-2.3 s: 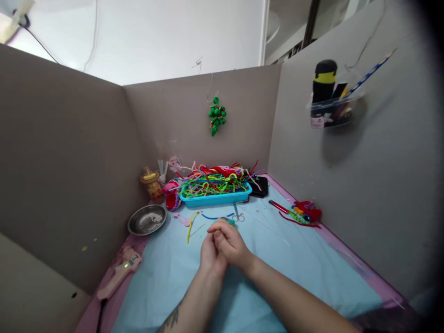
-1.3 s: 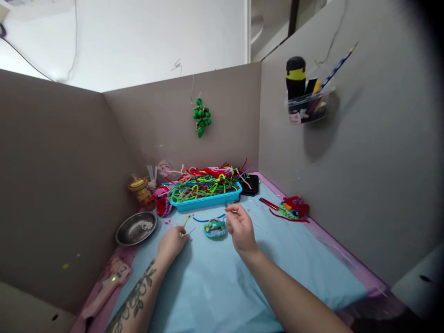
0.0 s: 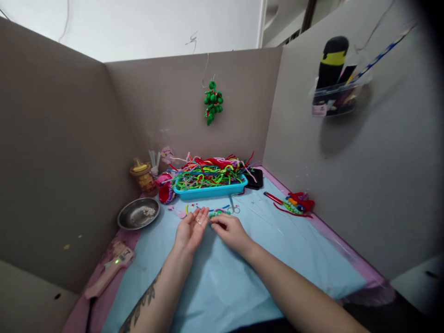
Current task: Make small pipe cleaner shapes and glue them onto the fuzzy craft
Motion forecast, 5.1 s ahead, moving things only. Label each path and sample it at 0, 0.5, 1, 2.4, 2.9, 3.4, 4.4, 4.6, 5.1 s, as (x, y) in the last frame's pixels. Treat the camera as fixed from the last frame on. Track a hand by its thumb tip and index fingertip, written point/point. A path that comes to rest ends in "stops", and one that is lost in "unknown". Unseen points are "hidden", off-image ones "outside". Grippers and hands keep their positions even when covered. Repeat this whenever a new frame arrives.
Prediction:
left hand: (195, 214)/(197, 208) (202, 223)/(200, 207) (201, 219)/(197, 206) stops
right hand: (214, 225)/(209, 224) (218, 233)/(216, 236) stops

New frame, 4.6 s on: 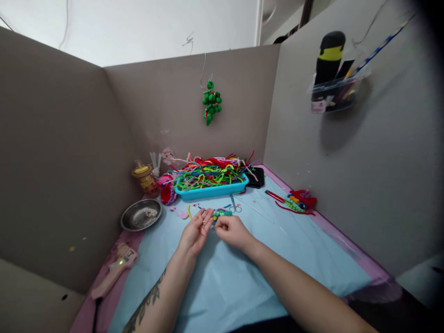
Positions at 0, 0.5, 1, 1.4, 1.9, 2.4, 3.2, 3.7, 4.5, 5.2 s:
left hand: (203, 217)/(203, 208) (203, 217)/(204, 210) (202, 217)/(203, 212) (202, 217)/(203, 212) (203, 217)/(203, 211) (202, 217)/(203, 211) (203, 216)/(201, 211) (201, 215)/(202, 211) (208, 214)/(206, 215) (209, 216)/(208, 219)
right hand: (220, 231)/(220, 234) (219, 231)/(220, 234) (220, 231)/(221, 234) (220, 232)/(220, 235) (220, 231)/(221, 234) (220, 232)/(221, 234) (219, 233)/(220, 236) (219, 231)/(220, 236) (214, 226)/(216, 230) (213, 223)/(217, 228)

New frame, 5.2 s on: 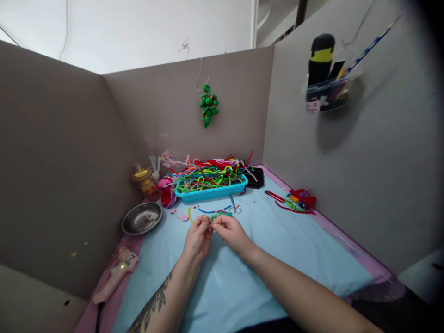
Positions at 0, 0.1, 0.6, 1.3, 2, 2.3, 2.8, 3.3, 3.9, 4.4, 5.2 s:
small white pearl beads: (207, 230) (207, 230) (205, 228) (203, 226) hidden hidden hidden hidden hidden (194, 223) (199, 225)
left hand: (209, 218)/(208, 221) (209, 218)/(208, 221) (212, 219)/(212, 221) (200, 215)/(200, 212) (205, 217)/(207, 222) (189, 210)/(190, 216) (206, 219)/(206, 215) (205, 223)/(208, 223) (188, 210)/(188, 214) (185, 211)/(193, 208) (186, 210)/(199, 207)

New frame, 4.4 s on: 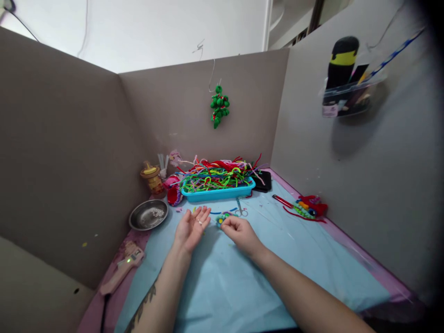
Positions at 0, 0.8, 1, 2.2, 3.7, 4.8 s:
small white pearl beads: (201, 222) (205, 225) (205, 225) (209, 225) (208, 227) hidden
left hand: (191, 210)/(200, 207) (192, 209)/(206, 207) (193, 209)/(206, 206) (209, 226)/(206, 208) (212, 224)/(205, 207) (214, 219)/(214, 217)

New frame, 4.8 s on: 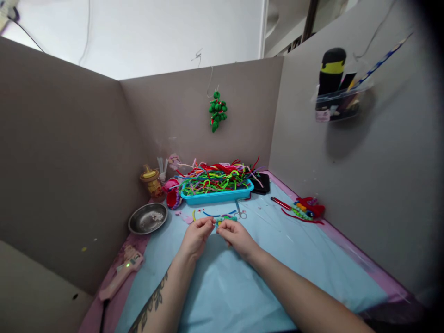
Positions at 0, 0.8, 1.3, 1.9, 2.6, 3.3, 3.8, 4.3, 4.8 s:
left hand: (213, 222)/(213, 220) (207, 218)/(210, 213) (205, 219)/(205, 210) (204, 221)/(196, 209) (201, 224)/(200, 209) (200, 216)/(201, 211) stops
right hand: (218, 230)/(221, 234) (218, 228)/(222, 232) (218, 232)/(222, 236) (217, 233)/(220, 237) (217, 234)/(220, 238) (221, 238)/(221, 243) stops

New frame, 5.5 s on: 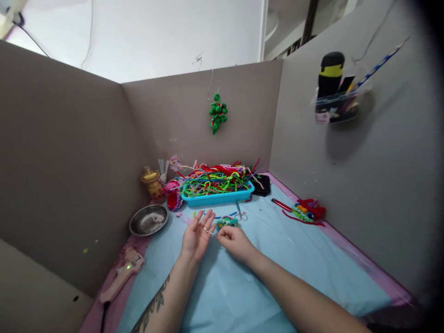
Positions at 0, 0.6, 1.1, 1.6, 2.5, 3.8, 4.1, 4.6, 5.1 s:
left hand: (200, 215)/(203, 212) (213, 222)/(212, 223) (203, 215)/(212, 213) (197, 215)/(214, 211) (194, 215)/(216, 211) (194, 215)/(215, 210) (195, 216)/(217, 211) (194, 216)/(216, 211) (198, 218)/(217, 213)

